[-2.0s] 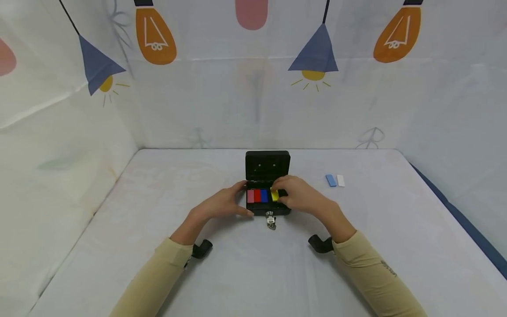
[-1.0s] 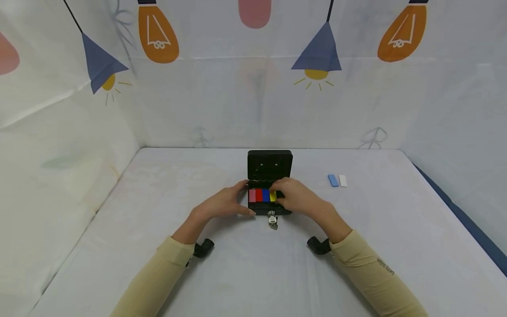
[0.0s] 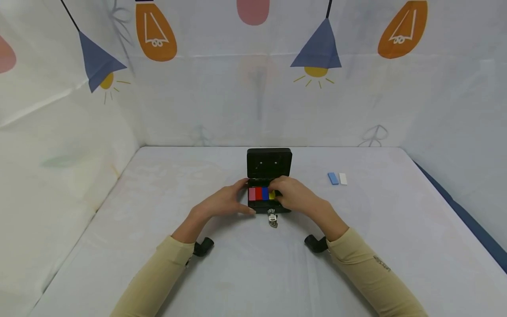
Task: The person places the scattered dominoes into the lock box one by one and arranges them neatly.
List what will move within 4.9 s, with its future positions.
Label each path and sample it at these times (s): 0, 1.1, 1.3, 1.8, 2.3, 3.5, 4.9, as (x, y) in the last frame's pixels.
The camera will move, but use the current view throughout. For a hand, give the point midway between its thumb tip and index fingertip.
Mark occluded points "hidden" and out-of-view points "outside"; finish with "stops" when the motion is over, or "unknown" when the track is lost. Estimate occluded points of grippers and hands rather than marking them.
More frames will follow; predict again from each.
right hand: (272, 197) (283, 187) (291, 183) (305, 178) (317, 179) (335, 180) (336, 181)

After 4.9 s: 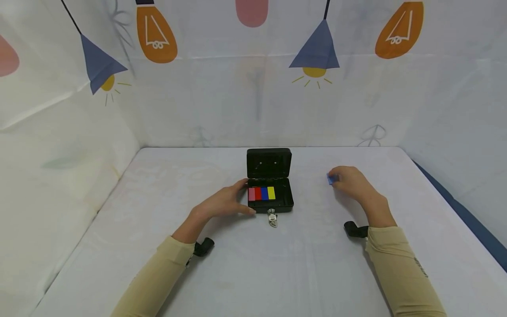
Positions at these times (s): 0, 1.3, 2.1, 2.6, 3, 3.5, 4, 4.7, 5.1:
light blue domino: (332, 180) (309, 182) (295, 184) (287, 187) (284, 189) (280, 193) stops
right hand: (336, 180) (312, 184) (297, 187) (290, 190) (285, 193) (282, 197) (279, 197) (278, 197) (281, 193)

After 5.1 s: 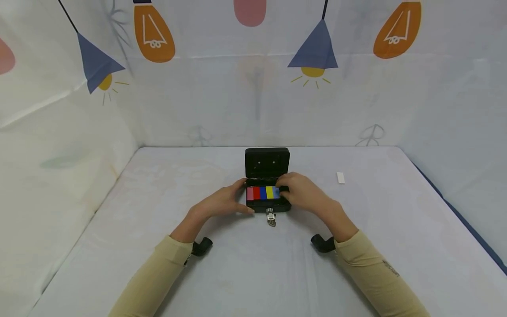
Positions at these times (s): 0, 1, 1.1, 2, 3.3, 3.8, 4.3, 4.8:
white domino: (341, 178) hidden hidden hidden (340, 178) (337, 178) (327, 179) (315, 179)
right hand: (280, 193) (310, 178) (313, 178) (333, 177) (342, 179) (336, 181) (326, 182) (315, 181)

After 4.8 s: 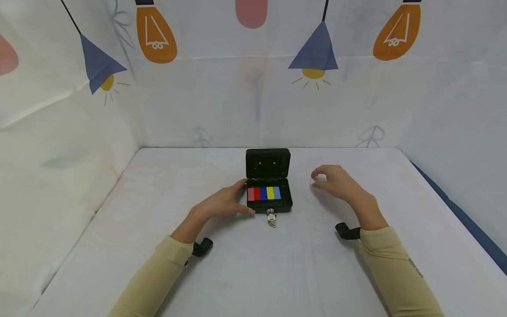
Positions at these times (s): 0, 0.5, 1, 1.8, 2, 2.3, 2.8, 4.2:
white domino: (316, 180) (304, 182) (294, 184) (284, 190) stops
right hand: (316, 182) (303, 184) (292, 187) (282, 194) stops

